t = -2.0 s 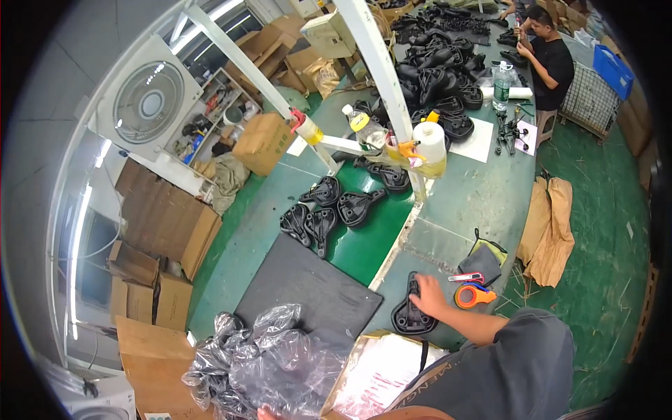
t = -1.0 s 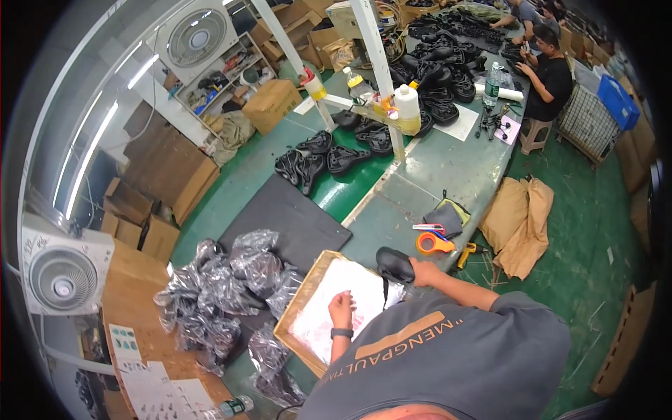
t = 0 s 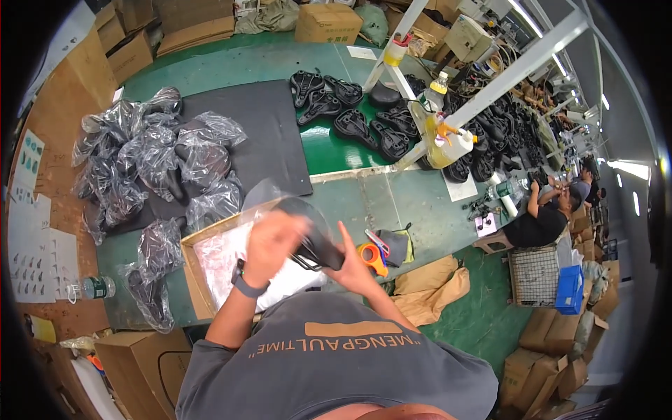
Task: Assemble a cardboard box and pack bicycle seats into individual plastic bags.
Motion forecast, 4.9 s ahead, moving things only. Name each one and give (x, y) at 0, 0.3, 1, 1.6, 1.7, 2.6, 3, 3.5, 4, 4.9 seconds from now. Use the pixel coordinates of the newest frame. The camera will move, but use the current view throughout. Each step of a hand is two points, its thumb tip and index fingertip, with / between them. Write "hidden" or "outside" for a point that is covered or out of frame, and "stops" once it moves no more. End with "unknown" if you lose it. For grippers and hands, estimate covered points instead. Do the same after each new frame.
black bicycle seat: (308, 236) (255, 167) hidden hidden hidden hidden hidden hidden hidden hidden
black bicycle seat: (354, 127) (354, 127) (348, 144) (338, 254) (340, 256) (271, 246) (275, 237) (295, 241) (316, 230) (152, 150)
clear plastic bag: (286, 215) (233, 169) hidden hidden hidden hidden hidden hidden hidden hidden
clear plastic bag: hidden hidden hidden (256, 261) (256, 261) (249, 269) (239, 271) (249, 268) (262, 268) (152, 150)
left hand: (294, 226)/(298, 225) (156, 156)/(160, 154) (286, 239)/(281, 238) (295, 248)/(290, 249) (297, 248)/(291, 249) (274, 264)/(278, 265) (251, 275)/(256, 271) (274, 267)/(280, 266) (214, 263)/(220, 258) (209, 192)/(200, 183)
right hand: (323, 269)/(340, 226) (339, 192)/(332, 189) (341, 162)/(355, 160) (340, 270)/(347, 264) (341, 268)/(343, 271) (294, 272)/(291, 258) (292, 261)/(292, 253) (316, 275)/(310, 260) (331, 273)/(322, 252) (360, 134)/(368, 135)

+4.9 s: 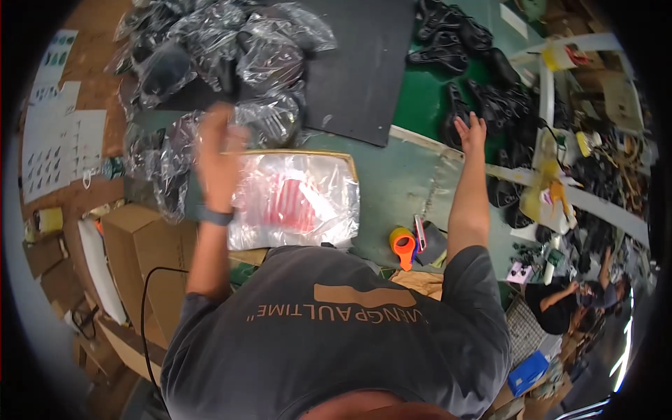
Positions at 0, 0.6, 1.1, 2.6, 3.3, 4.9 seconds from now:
black bicycle seat: (456, 119) (385, 197) (395, 213) (191, 75) (208, 40) (208, 40)
black bicycle seat: hidden (482, 111) (482, 111) (482, 111) (475, 113) (368, 227)
clear plastic bag: (296, 199) (296, 199) (287, 195) (193, 71) (208, 40) (208, 40)
left hand: (236, 137)/(229, 121) (310, 201)/(307, 179) (331, 204)/(330, 201) (182, 123)/(206, 103) (325, 214)/(318, 207) (198, 382)/(191, 365)
right hand: (470, 114)/(477, 118) (418, 221)/(397, 212) (384, 241)/(394, 232) (367, 222)/(375, 193) (460, 97)/(469, 103) (354, 244)/(384, 233)

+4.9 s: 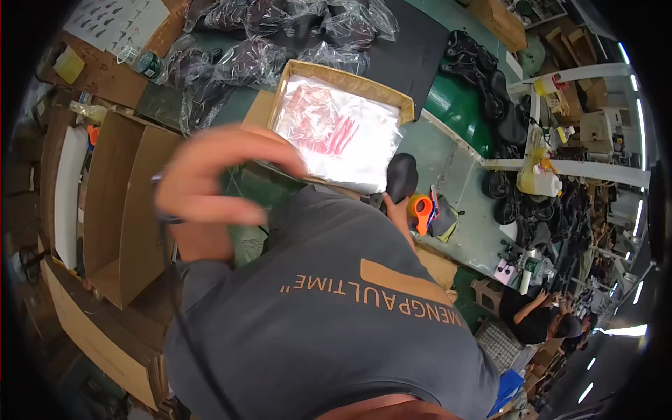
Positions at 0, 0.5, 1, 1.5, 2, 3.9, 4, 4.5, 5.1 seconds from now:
black bicycle seat: (400, 176) (401, 179) (401, 177) (401, 177) (401, 177) (401, 177) (401, 176) (405, 179) (408, 191)
clear plastic bag: (338, 131) (338, 131) (338, 131) (338, 131) (338, 131) (338, 131) (338, 131) (330, 134) (351, 122)
right hand: (385, 192)/(407, 192) (385, 191)/(406, 191) (379, 254)/(390, 255) (381, 230)/(386, 227) (405, 201)/(407, 197) (401, 193)/(401, 199) (379, 184)/(396, 196) (385, 202)/(419, 196) (397, 209)/(390, 210)

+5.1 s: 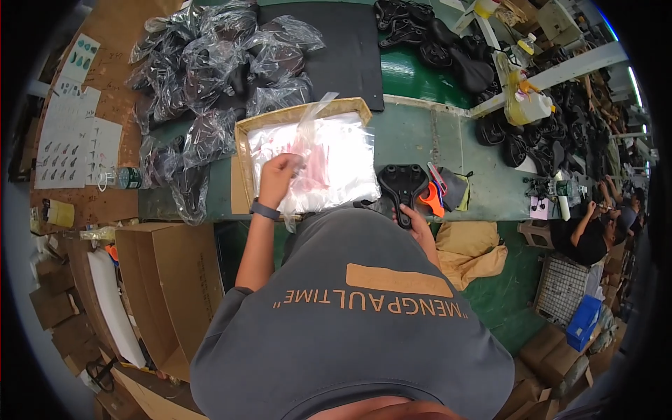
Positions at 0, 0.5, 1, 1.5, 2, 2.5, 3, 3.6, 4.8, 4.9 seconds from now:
black bicycle seat: (402, 186) (398, 187) (396, 190) (396, 191) (399, 190) (401, 191) (427, 162) (446, 147) (235, 59) hidden
black bicycle seat: (475, 71) (475, 71) (475, 71) (475, 71) (475, 71) (475, 71) hidden hidden (475, 83) (466, 85)
clear plastic bag: (313, 152) (310, 162) (307, 164) (308, 166) (310, 164) (313, 163) (334, 178) (349, 186) (231, 62) hidden
left hand: (297, 160)/(300, 162) (337, 193)/(332, 193) (338, 159)/(335, 161) (300, 168)/(298, 161) (294, 192)/(289, 191) (296, 176)/(292, 174) (362, 171)/(367, 172) (328, 153)/(331, 159) (225, 95)/(222, 98) (281, 123)/(284, 123)
right hand: (402, 205)/(397, 208) (392, 204)/(387, 210) (392, 209)/(388, 214) (397, 209)/(391, 217) (397, 209)/(391, 215) (396, 212)/(395, 211) (419, 210)/(405, 190) (439, 195)/(419, 180) (458, 61)/(461, 51) (445, 65)/(446, 63)

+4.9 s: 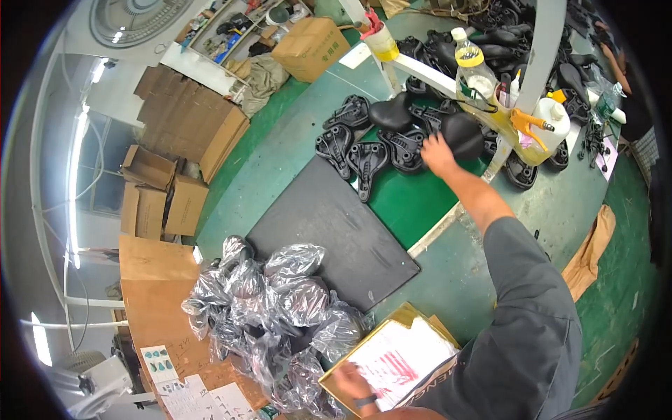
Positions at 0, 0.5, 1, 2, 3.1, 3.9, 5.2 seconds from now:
black bicycle seat: (520, 171) (520, 171) (523, 167) (463, 266) (424, 367) (400, 383) hidden
black bicycle seat: (460, 136) (429, 169) (429, 169) (429, 169) (429, 169) (429, 169) (451, 247)
clear plastic bag: (397, 362) (397, 362) (397, 362) (397, 362) (386, 386) (375, 409) hidden
left hand: (348, 365)/(350, 363) (416, 337)/(412, 338) (397, 361)/(397, 358) (413, 357)/(416, 354) (431, 382)/(432, 376) outside/(394, 415) (429, 339)/(427, 341)
right hand: (428, 156)/(426, 150) (479, 245)/(483, 226) (526, 184)/(526, 162) (489, 239)/(485, 227) (445, 399)/(441, 386) (438, 388)/(431, 364) (440, 269)/(451, 247)

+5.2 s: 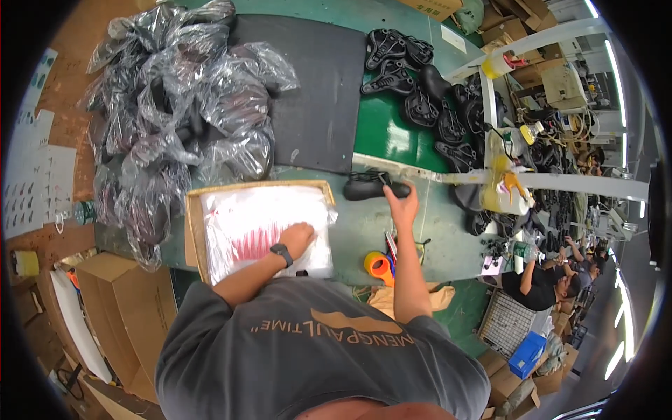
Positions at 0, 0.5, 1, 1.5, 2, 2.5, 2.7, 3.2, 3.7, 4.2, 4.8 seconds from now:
black bicycle seat: (373, 186) (363, 236) (342, 216) (340, 220) (268, 193) hidden hidden hidden hidden hidden hidden
black bicycle seat: (467, 196) (467, 196) (467, 196) (467, 196) (467, 196) (467, 195) (463, 200) (356, 208) (356, 210) (357, 269) (368, 267)
clear plastic bag: (268, 233) (270, 231) (255, 256) (256, 269) (251, 183) hidden hidden hidden hidden hidden hidden
clear plastic bag: hidden hidden hidden hidden (295, 249) (311, 230) (290, 238) (267, 232) (268, 230) (260, 247) (282, 273)
left hand: (314, 235)/(310, 235) (328, 232)/(320, 229) (300, 263)/(304, 260) (209, 249)/(217, 252) (173, 154)/(179, 142) (304, 221)/(311, 208) (311, 255)/(316, 234) (290, 232)/(294, 221) (294, 235)/(293, 236) (308, 268)/(310, 263) (247, 249)/(258, 249)
right hand: (386, 188)/(404, 183) (348, 264)/(365, 257) (330, 279)/(328, 264) (322, 303)/(319, 279) (400, 241)/(399, 226) (471, 197)/(468, 200) (463, 201)/(461, 204) (356, 220)/(363, 205) (360, 238)/(377, 220) (349, 305)/(345, 284) (349, 309)/(351, 285)

